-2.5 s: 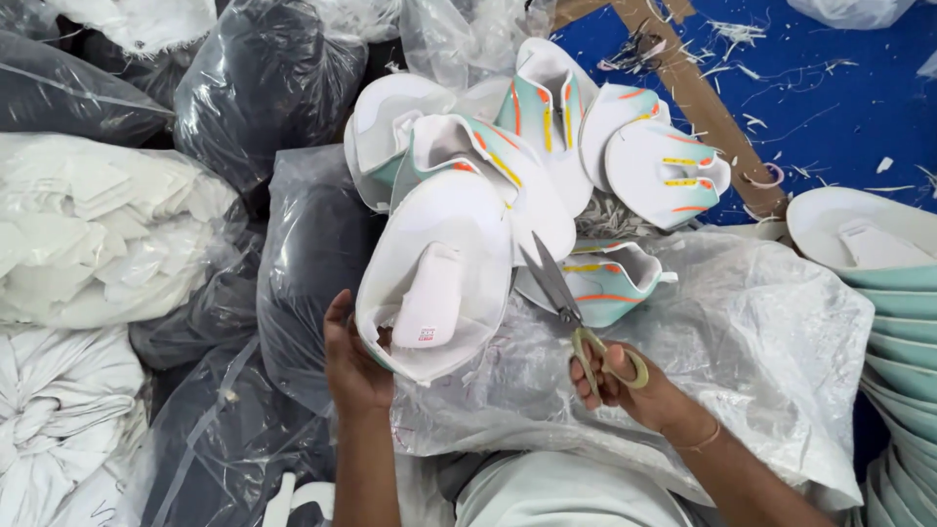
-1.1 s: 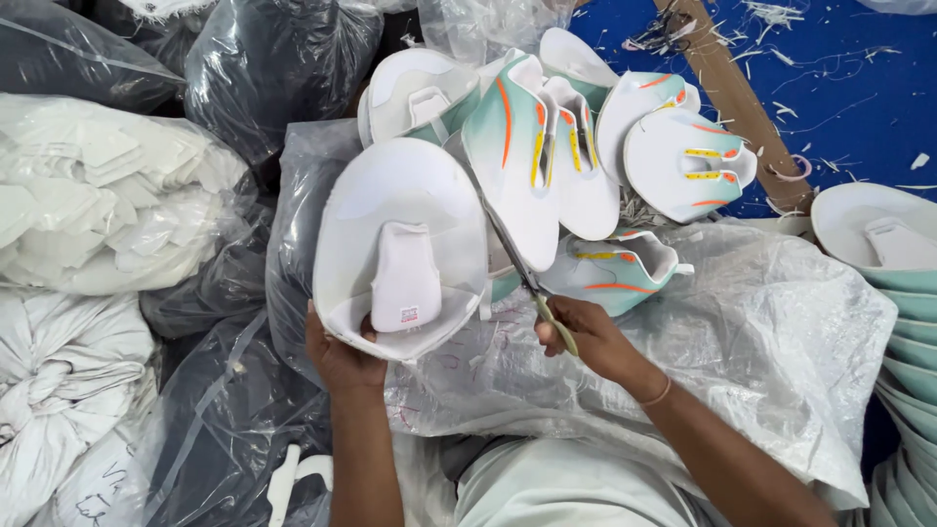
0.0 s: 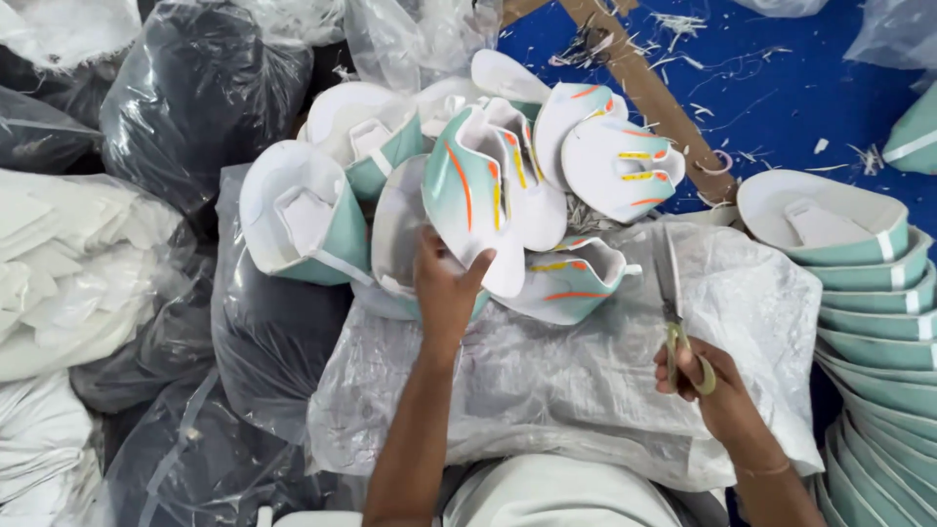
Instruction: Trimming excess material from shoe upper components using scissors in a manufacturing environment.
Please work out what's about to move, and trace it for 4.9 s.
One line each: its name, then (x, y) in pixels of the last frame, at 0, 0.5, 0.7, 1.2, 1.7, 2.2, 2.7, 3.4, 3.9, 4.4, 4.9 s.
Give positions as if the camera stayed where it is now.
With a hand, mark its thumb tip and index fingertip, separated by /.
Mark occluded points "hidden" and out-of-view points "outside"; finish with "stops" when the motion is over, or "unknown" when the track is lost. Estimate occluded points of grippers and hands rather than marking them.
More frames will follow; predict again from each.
scissors with olive handles: (674, 315) (563, 309) (552, 307) (520, 300) (610, 321) (708, 309) (706, 316) (566, 307) (533, 333) (650, 321) (648, 331)
mint and white shoe upper: (471, 198) (452, 247) (436, 263) (430, 248) (347, 180) (399, 144) (448, 87) stops
mint and white shoe upper: (527, 176) (527, 176) (527, 176) (527, 176) (527, 176) (527, 176) (581, 156) (455, 282) (451, 288) (356, 191) (359, 191)
mint and white shoe upper: (568, 120) (568, 120) (568, 120) (568, 120) (568, 120) (568, 120) (568, 120) (568, 120) (568, 120) (568, 120) (517, 255)
left hand: (492, 253)/(449, 227) (433, 295)/(421, 266) (399, 304)/(394, 277) (378, 289)/(398, 264) (337, 232)/(271, 228) (461, 219)/(435, 165) (531, 153)/(527, 135) (400, 288)/(399, 265) (405, 289)/(419, 267) (392, 245)/(329, 232) (440, 277)/(435, 253)
right hand: (685, 352)/(660, 363) (597, 321)/(563, 352) (575, 335)/(562, 352) (550, 310)/(522, 342) (629, 357)/(613, 366) (738, 345)/(691, 355) (739, 356)/(689, 365) (612, 343)/(577, 357) (562, 344)/(532, 373) (688, 356)/(643, 372) (706, 350)/(637, 374)

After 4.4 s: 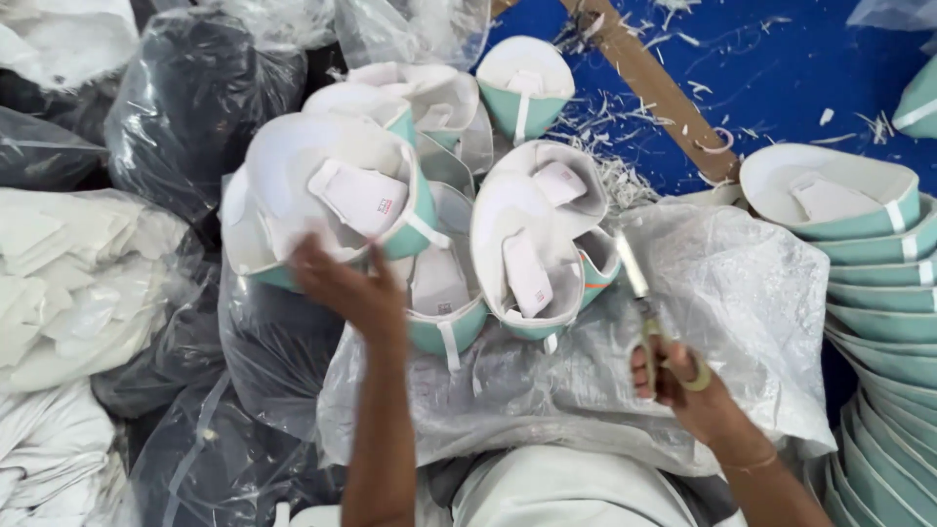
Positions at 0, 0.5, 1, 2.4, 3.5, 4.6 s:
scissors with olive handles: (647, 310) (643, 321) (557, 286) (707, 282) (677, 271) (556, 299)
mint and white shoe upper: (340, 187) (402, 193) stops
mint and white shoe upper: (527, 256) (490, 249) (437, 286) (382, 127) (552, 251) (472, 362)
left hand: (381, 239)/(317, 228) (433, 269)/(429, 245) (388, 307)/(387, 277) (374, 184)/(354, 179) (446, 316)/(500, 296) (520, 357)/(499, 321)
right hand: (684, 346)/(641, 362) (701, 340)/(634, 364) (599, 311)/(569, 337) (706, 323)/(683, 330) (631, 312)/(618, 281) (538, 353)/(523, 327)

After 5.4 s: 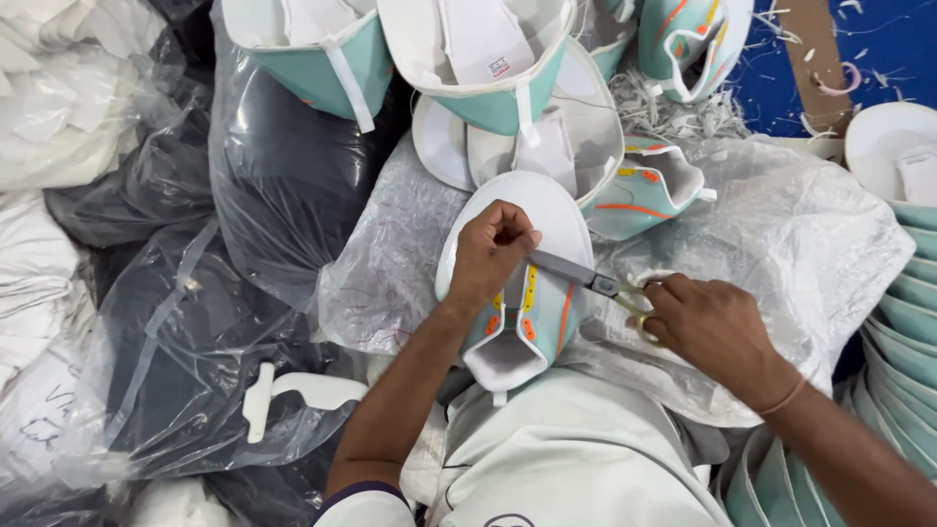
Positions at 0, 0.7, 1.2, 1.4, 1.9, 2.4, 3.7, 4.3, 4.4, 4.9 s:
scissors with olive handles: (600, 284) (587, 280) (617, 200) (609, 210) (610, 219) (613, 221) (798, 289) (808, 215) (816, 213) (780, 237)
mint and white shoe upper: (515, 278) (519, 279) (524, 275) (504, 284) (516, 298) (518, 292) (710, 239) (651, 220) (655, 219) (652, 228)
left hand: (535, 236)/(524, 230) (505, 251)/(502, 244) (520, 259)/(489, 206) (589, 265)/(601, 215) (565, 264)/(572, 220) (501, 121)/(497, 109) (472, 186)/(468, 159) (540, 236)/(579, 218) (541, 237)/(577, 218) (568, 248)/(586, 197)
right hand: (643, 326)/(650, 291) (635, 315)/(638, 288) (570, 256)/(577, 241) (570, 273)/(573, 246) (569, 287)/(577, 268) (573, 290)/(571, 267) (807, 260)/(759, 218) (776, 246)/(723, 208) (766, 249)/(718, 207) (778, 222)/(740, 213)

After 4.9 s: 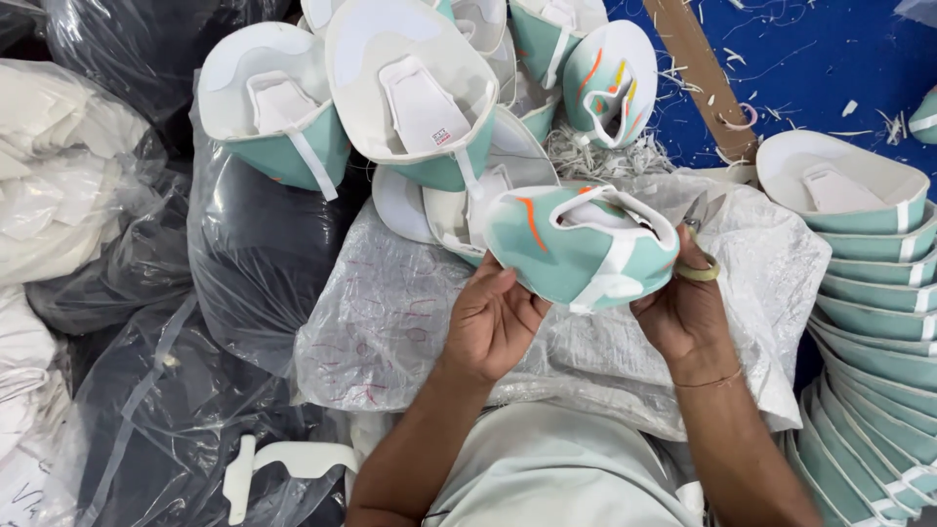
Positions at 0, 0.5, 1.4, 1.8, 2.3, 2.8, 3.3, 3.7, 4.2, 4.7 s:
scissors with olive handles: (694, 242) (757, 231) (801, 267) (644, 249) (635, 229) (586, 334) (584, 298) (590, 280) (596, 279) (598, 275)
mint and white shoe upper: (583, 246) (640, 218) (513, 248) (470, 310) (497, 353) (419, 345) (416, 356) (508, 355) (503, 355) (499, 354)
left hand: (508, 272)/(520, 225) (537, 281)/(549, 260) (474, 244)/(510, 240) (452, 221)/(490, 207) (417, 250)/(479, 211) (419, 243)/(481, 209) (400, 305)/(444, 284) (401, 306)/(445, 288) (399, 337)/(445, 320) (398, 343)/(445, 330)
right hand: (690, 229)/(658, 225) (751, 219)/(729, 212) (696, 306)/(710, 285) (623, 335)/(611, 286) (581, 282)/(594, 268) (585, 410)/(601, 348) (570, 333)/(611, 324) (605, 316)/(639, 273) (630, 313)/(640, 290) (625, 308)/(638, 296)

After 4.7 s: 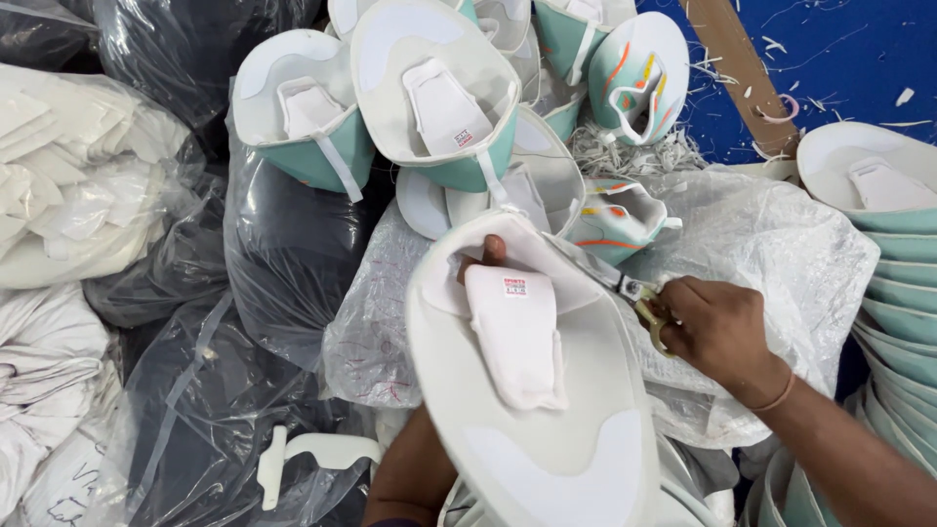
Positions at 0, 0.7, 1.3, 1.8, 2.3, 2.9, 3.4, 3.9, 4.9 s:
scissors with olive handles: (630, 288) (624, 283) (627, 282) (626, 291) (635, 316) (614, 300) (621, 289) (618, 287) (627, 327)
mint and white shoe upper: (527, 366) (542, 375) (544, 383) (500, 380) (524, 392) (538, 364) (491, 359) (519, 367) (448, 250)
left hand: (428, 353)/(474, 340) (445, 338)/(488, 331) (459, 330)/(503, 326) (463, 334)/(505, 333) (460, 344)/(503, 344) (459, 351)/(503, 356) (459, 355)/(501, 362) (479, 310)/(532, 321) (496, 277)/(554, 281)
right hand: (658, 322)/(671, 311) (657, 317)/(667, 299) (627, 315)/(674, 291) (630, 316)/(674, 307) (656, 342)/(671, 334) (614, 342)/(649, 309) (620, 324)/(659, 326) (645, 319)/(662, 308) (611, 373)/(648, 357)

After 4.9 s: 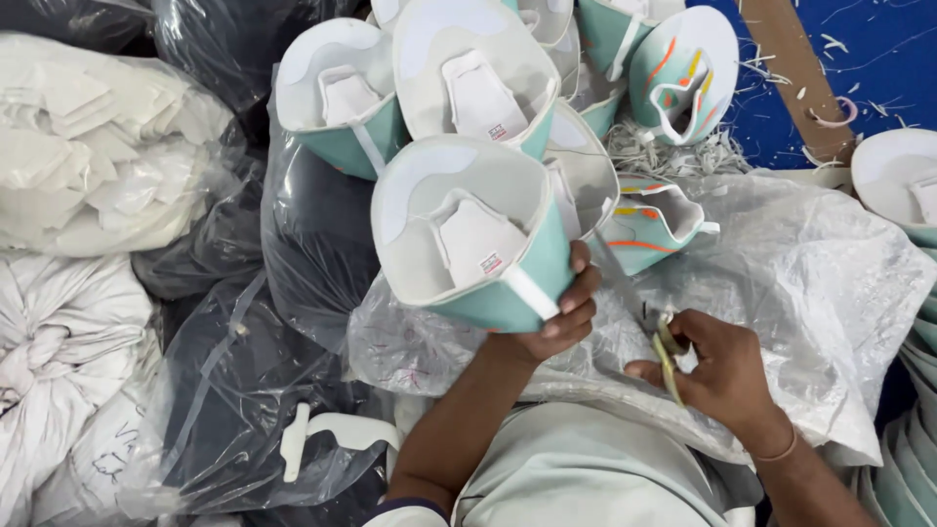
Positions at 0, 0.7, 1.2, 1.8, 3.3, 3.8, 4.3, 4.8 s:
scissors with olive handles: (650, 322) (679, 309) (664, 314) (714, 288) (623, 299) (606, 306) (591, 292) (636, 260)
mint and white shoe upper: (471, 234) (493, 240) (525, 252) (472, 224) (526, 302) (527, 300) (532, 297) (528, 292)
left hand: (518, 262)/(575, 269) (543, 295)/(586, 320) (556, 314)/(605, 351) (533, 299)/(554, 325) (501, 276)/(506, 272) (502, 255)/(503, 249) (515, 270)/(521, 265) (478, 275)/(465, 260)
right hand: (631, 366)/(670, 353) (675, 335)/(725, 308) (709, 319)/(731, 309) (699, 320)/(747, 312) (639, 339)/(664, 313) (649, 332)/(656, 314) (627, 320)/(640, 295) (625, 312)/(641, 304)

